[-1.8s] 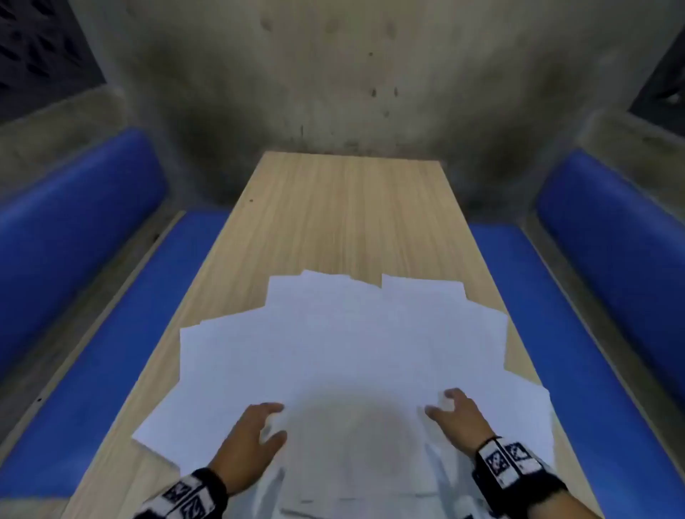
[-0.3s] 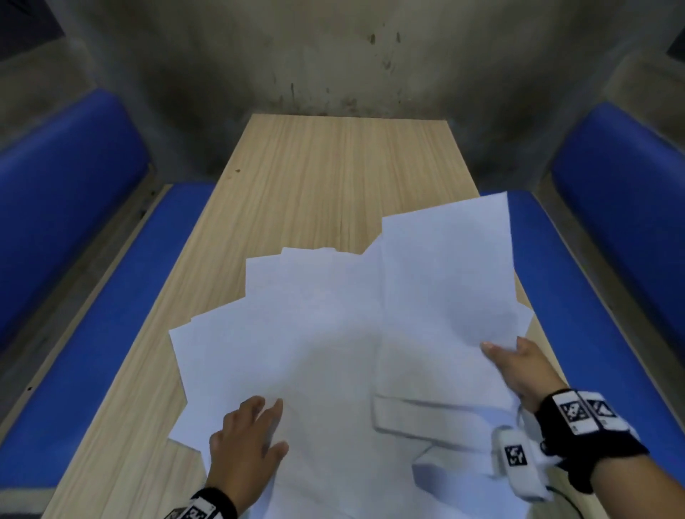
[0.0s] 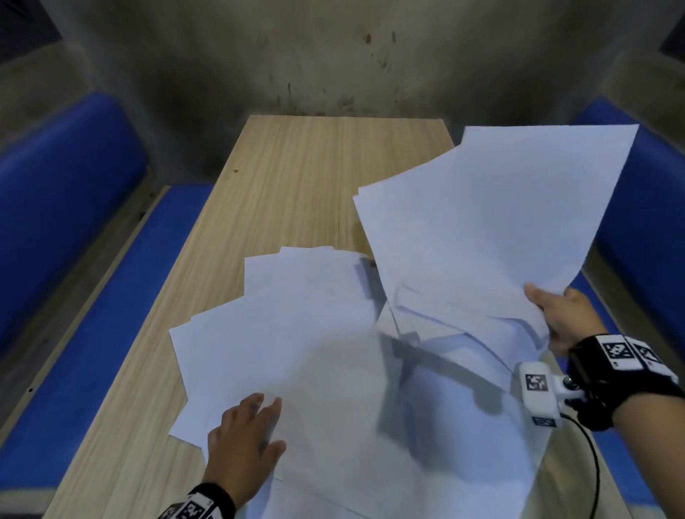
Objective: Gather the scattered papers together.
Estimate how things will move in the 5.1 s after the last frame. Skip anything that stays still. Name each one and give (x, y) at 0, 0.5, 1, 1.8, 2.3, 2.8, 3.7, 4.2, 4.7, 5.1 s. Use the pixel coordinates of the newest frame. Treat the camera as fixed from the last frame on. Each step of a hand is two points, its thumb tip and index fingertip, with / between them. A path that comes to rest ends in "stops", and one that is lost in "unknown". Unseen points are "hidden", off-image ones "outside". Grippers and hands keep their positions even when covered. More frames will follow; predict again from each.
white paper sheets: (428, 310) (362, 367) (366, 366) (365, 365) (362, 364) (348, 360) (344, 358) (376, 360) (444, 373) (448, 379)
left hand: (286, 437)/(282, 396) (320, 378)/(318, 359) (242, 432)/(210, 454) (276, 371)/(261, 363) (241, 380)/(225, 381) (194, 356)/(171, 313) (275, 347)/(273, 323) (342, 366)/(336, 340) (364, 383)/(335, 339) (323, 359)/(280, 328)
right hand: (525, 286)/(523, 284) (410, 404)/(402, 372) (426, 393)/(422, 402) (409, 388)/(410, 386) (415, 386)/(417, 385) (414, 379)/(418, 377) (383, 354)/(382, 365) (404, 393)/(405, 376) (516, 417)/(512, 420) (501, 413)/(498, 420)

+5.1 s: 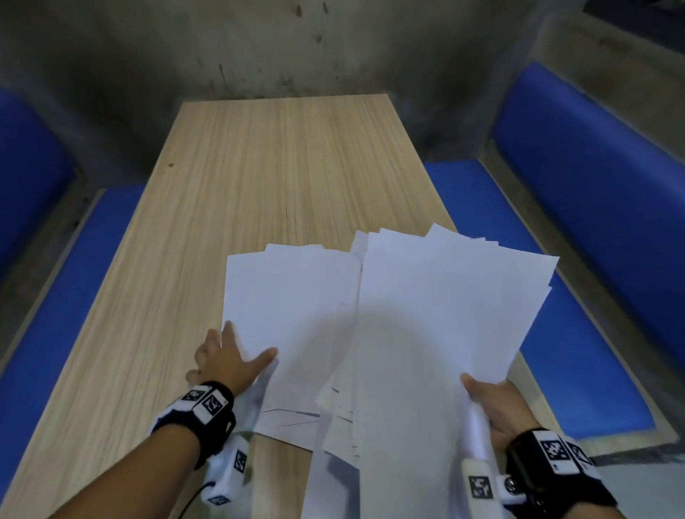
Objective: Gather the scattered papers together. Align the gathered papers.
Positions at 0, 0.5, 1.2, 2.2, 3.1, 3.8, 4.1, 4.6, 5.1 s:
white paper sheets: (401, 353) (379, 353) (392, 351) (375, 347) (305, 186) (301, 218) (289, 251) (289, 275) (288, 270)
left hand: (277, 352)/(230, 326) (297, 340)/(263, 337) (316, 342)/(305, 333) (291, 345)/(296, 332) (238, 248)/(223, 214) (232, 283)/(226, 263) (244, 312)/(229, 285) (247, 314)/(230, 286) (214, 270)/(215, 239)
right hand: (455, 378)/(454, 385) (421, 361)/(420, 366) (423, 370)/(425, 376) (420, 364)/(416, 366) (355, 241)/(356, 216) (353, 260)/(365, 233) (346, 285)/(371, 236) (345, 294)/(345, 277) (335, 253)/(309, 250)

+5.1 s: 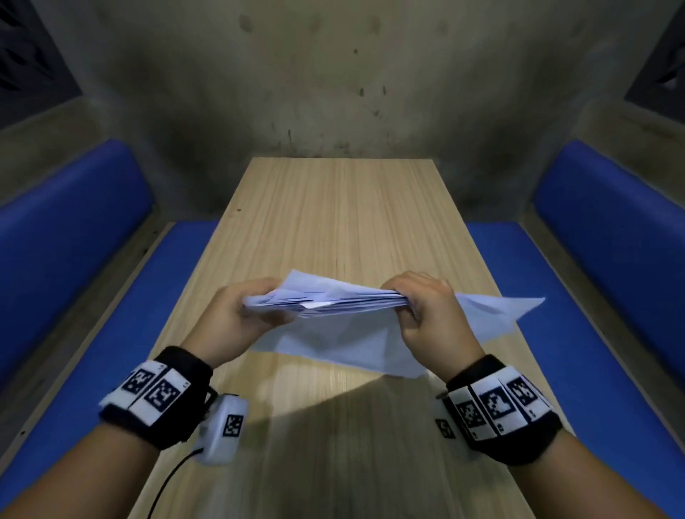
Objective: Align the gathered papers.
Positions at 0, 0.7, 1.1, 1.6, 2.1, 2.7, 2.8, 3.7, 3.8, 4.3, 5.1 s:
white paper sheets: (359, 321) (371, 294) (353, 361) (345, 328) (342, 330) (344, 331) (342, 328) (350, 285) (358, 287) (348, 312) (346, 316)
left hand: (296, 314)/(301, 288) (257, 318)/(256, 296) (275, 365)/(266, 355) (273, 337)/(240, 310) (263, 324)/(267, 280) (250, 316)/(247, 292) (248, 316)/(242, 288) (295, 289)/(302, 277) (298, 290)/(304, 274) (306, 320)/(279, 284) (291, 273)/(299, 244)
right hand: (400, 310)/(378, 305) (457, 308)/(481, 284) (422, 366)/(435, 357) (411, 344)/(422, 322) (424, 329)/(425, 279) (417, 336)/(449, 291) (411, 339)/(446, 299) (424, 274)/(466, 247) (413, 276)/(425, 248) (398, 306)/(434, 257) (412, 279)/(402, 242)

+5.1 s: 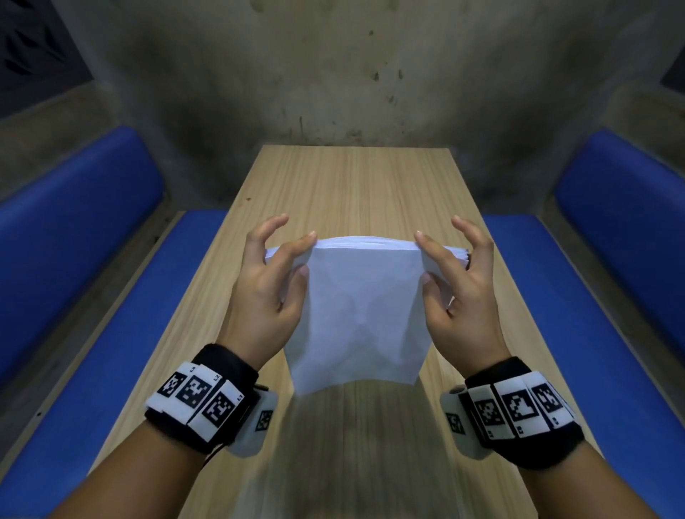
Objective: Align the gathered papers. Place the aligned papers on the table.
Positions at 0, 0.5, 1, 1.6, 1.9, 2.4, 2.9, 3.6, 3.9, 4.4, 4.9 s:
white paper sheets: (359, 312) (356, 313) (364, 326) (361, 303) (356, 316) (360, 310) (360, 319) (391, 329) (431, 364) (436, 374) (435, 374)
left hand: (301, 266)/(309, 235) (298, 274)/(300, 230) (304, 293)/(301, 275) (298, 307)/(289, 281) (290, 315)/(286, 306) (289, 312)/(291, 297) (299, 332)/(296, 310) (334, 328)/(333, 314) (382, 356)/(374, 352) (394, 359)/(381, 330) (394, 356)/(400, 339)
right hand: (430, 275)/(420, 235) (431, 277)/(427, 235) (435, 270)/(444, 266) (420, 300)/(426, 271) (410, 316)/(425, 292) (421, 319)/(424, 286) (413, 334)/(417, 301) (444, 347)/(438, 315) (485, 367)/(482, 352) (486, 372)/(486, 340) (488, 373)/(466, 343)

